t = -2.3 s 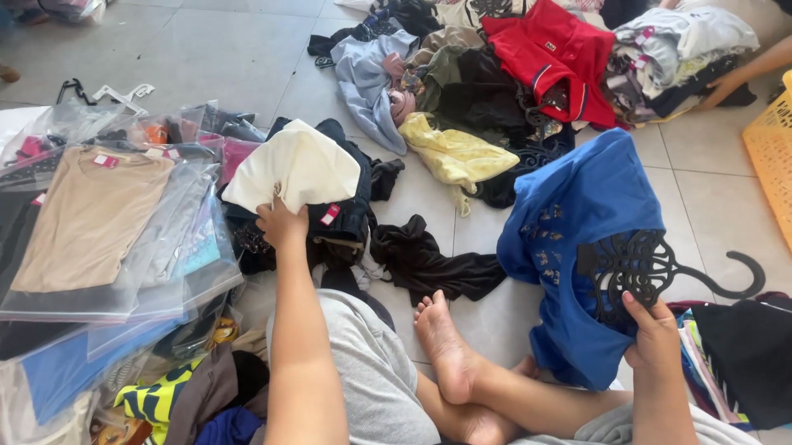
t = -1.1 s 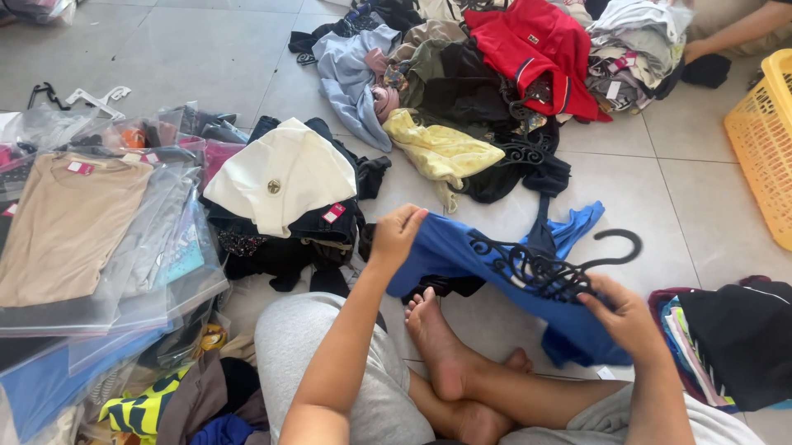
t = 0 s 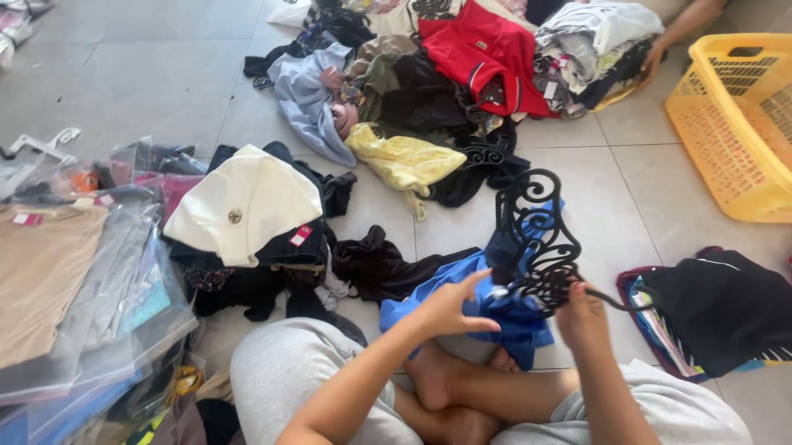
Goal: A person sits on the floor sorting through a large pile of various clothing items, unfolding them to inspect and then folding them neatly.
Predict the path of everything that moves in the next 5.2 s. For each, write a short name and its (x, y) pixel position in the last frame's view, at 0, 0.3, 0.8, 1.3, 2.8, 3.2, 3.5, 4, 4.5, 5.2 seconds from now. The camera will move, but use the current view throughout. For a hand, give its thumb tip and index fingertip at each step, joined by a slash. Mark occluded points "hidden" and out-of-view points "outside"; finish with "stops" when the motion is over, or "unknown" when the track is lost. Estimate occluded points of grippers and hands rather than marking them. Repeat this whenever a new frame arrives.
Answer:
blue shirt: (464, 303) (464, 303) (476, 305) (487, 306) (482, 300) (407, 371) (412, 409) hidden hidden hidden
black ornate hanger: (544, 260) (485, 259) outside hidden hidden hidden hidden hidden hidden hidden
black camisole: (384, 266) (384, 266) (384, 266) (384, 266) (384, 266) (384, 266) (384, 266) (385, 267) (389, 271) (521, 283)
left hand: (496, 325)/(485, 282) (503, 311)/(494, 317) (429, 344)/(423, 312) (478, 324)/(461, 332) (446, 286)/(448, 248) (388, 340)/(407, 335) (408, 429)/(365, 346) unknown
right hand: (579, 282)/(560, 277) (502, 307)/(500, 306) outside outside (544, 316)/(526, 306) (456, 417)/(431, 316) (418, 377)/(390, 341) (410, 294)/(409, 279) (440, 305)/(431, 298) (577, 280)/(587, 247)

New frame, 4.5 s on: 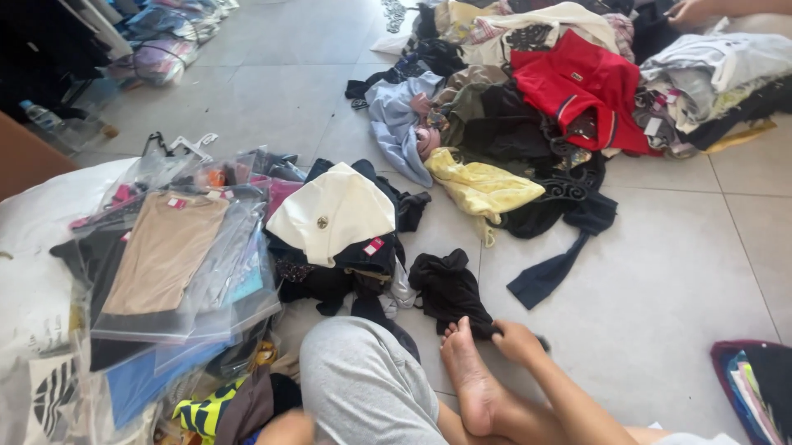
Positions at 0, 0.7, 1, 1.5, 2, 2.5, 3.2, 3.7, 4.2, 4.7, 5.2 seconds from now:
black camisole: (450, 290) (584, 328) (587, 332) (526, 335) (621, 351) (641, 233) (545, 296) (543, 290) (545, 313) (553, 321) (555, 331)
left hand: (344, 422)/(326, 420) (498, 264)/(510, 267) (502, 312)/(498, 286) (553, 360)/(543, 336) (493, 328)/(500, 325) (470, 196)/(489, 185) (452, 325)/(457, 328) (461, 312)/(452, 302) (448, 319)/(444, 312) (494, 259)/(503, 251) (489, 261)/(492, 259)
right hand: (497, 334)/(489, 325) (651, 337)/(669, 304) (695, 350)/(678, 352) (541, 362)/(555, 361) (763, 320)/(769, 312) outside (655, 406)/(649, 403) (627, 365)/(641, 353) (639, 419)/(649, 406) (627, 305)/(628, 280) (641, 309)/(635, 305)

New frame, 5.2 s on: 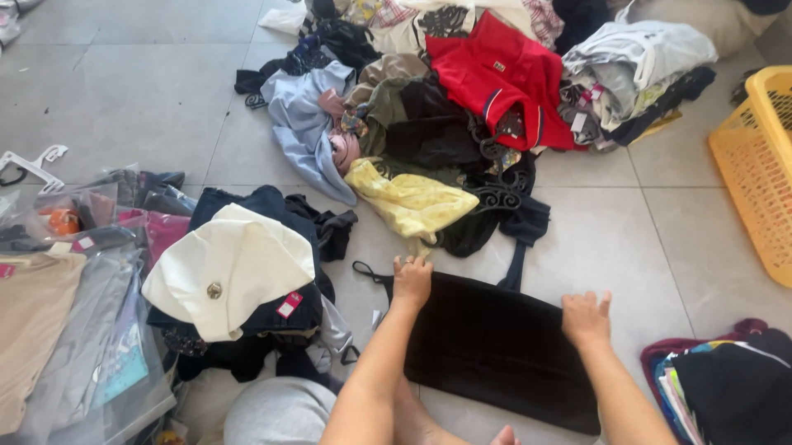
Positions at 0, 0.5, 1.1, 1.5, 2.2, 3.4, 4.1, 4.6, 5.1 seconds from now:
black camisole: (495, 346) (498, 348) (482, 341) (514, 343) (476, 334) (479, 331) (447, 355) (463, 355) (710, 442)
left hand: (423, 275)/(427, 273) (413, 308)/(416, 303) (463, 372)/(457, 333) (436, 331)/(438, 315) (455, 336)/(438, 313) (465, 352)/(459, 318) (393, 340)/(380, 350) (418, 344)/(431, 352) (556, 379)/(598, 408)
right hand: (572, 309)/(566, 303) (600, 350)/(599, 343) (572, 341)/(584, 349) (624, 334)/(632, 344) (483, 345)/(486, 336) (497, 341)/(524, 321) (420, 414)/(416, 371) (526, 443)/(483, 400) outside

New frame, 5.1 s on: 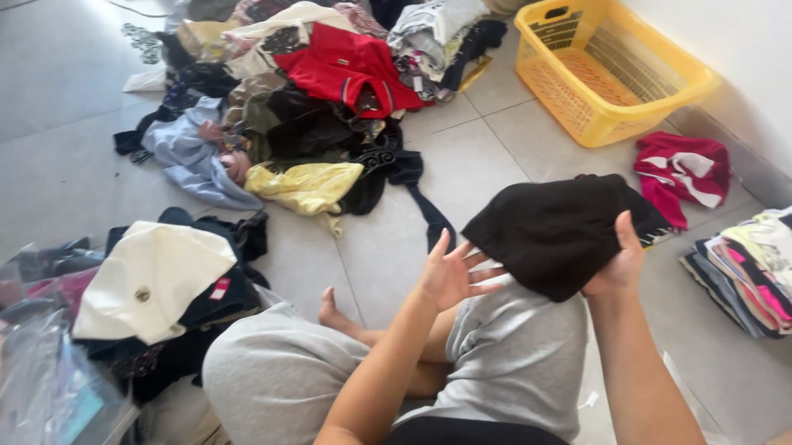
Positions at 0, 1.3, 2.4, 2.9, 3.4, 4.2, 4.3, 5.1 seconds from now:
black camisole: (551, 235) (588, 225) stops
pale yellow garment: (304, 185) (304, 185) (304, 185) (309, 183) (298, 179) (351, 222) (360, 231) (373, 249)
left hand: (438, 232)/(474, 241) (400, 258)/(418, 270) (353, 238)/(356, 242) (330, 224)/(333, 227) (300, 210)/(316, 229) (381, 261)/(392, 254) (387, 270)/(398, 264) (365, 213)/(343, 220)
right hand: (624, 211)/(583, 193) (628, 204)/(664, 186) (421, 222)/(425, 198) (336, 215)/(330, 202) (348, 208)/(347, 208) (407, 261)/(408, 267) (420, 232)/(423, 240) (400, 229)/(410, 211)

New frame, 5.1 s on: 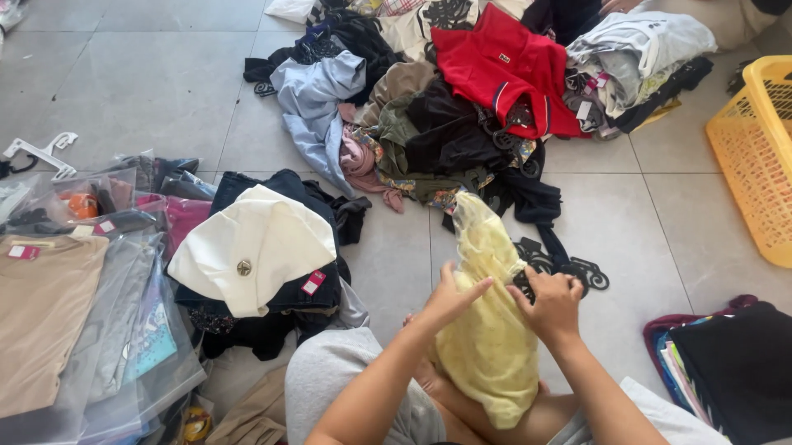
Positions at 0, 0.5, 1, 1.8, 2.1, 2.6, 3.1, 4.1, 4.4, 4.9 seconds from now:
pale yellow garment: (489, 321) (498, 297) (491, 290) (484, 321) (480, 309) (484, 303) (482, 328) (466, 326) (462, 329) (458, 343)
black ornate hanger: (526, 284) (541, 278) (538, 289) (516, 289) (539, 268) (526, 258) (541, 261) (631, 260) (616, 302) (540, 278)
left hand: (497, 279)/(455, 261) (436, 268)/(443, 260) (484, 301)/(446, 267) (472, 270)/(465, 269) (428, 243)/(426, 245) (429, 242)/(435, 244) (501, 318)/(497, 288) (507, 349)/(492, 346) (504, 367)/(494, 361) (518, 397)/(502, 391)
right hand: (511, 290)/(527, 272) (559, 271)/(554, 260) (554, 276)/(544, 266) (524, 294)/(534, 279) (545, 288)/(545, 281) (571, 280)/(569, 275) (579, 270)/(582, 269) (565, 292)/(560, 288) (557, 322)/(551, 318) (524, 319)/(520, 312)

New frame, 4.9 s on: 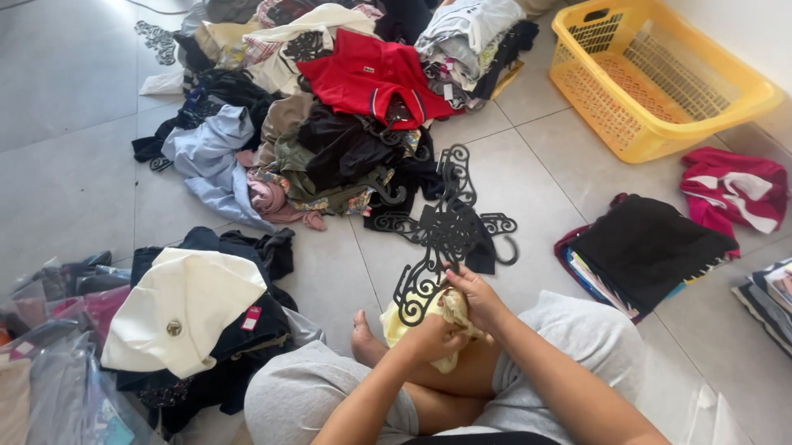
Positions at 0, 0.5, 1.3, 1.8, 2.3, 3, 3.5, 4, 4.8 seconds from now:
pale yellow garment: (427, 324) (452, 318) stops
black ornate hanger: (448, 232) (419, 252) (358, 197) (366, 192) (350, 190) (526, 176) (750, 266) outside hidden
black ornate hanger: (427, 229) (427, 229) (427, 229) (427, 229) (402, 208) (612, 191) outside outside hidden
left hand: (464, 338)/(453, 340) (421, 277)/(425, 289) (388, 250)/(397, 258) (397, 256)/(403, 255) (394, 253)/(399, 250) (534, 300)/(555, 279) (689, 347)/(714, 340) outside (680, 414)/(674, 377)
right hand: (447, 271)/(443, 268) (438, 256)/(439, 271) (441, 270)/(453, 251) (439, 284)/(457, 281) (439, 238)/(437, 250) (545, 280)/(571, 263) (785, 389)/outside outside outside/(613, 359)

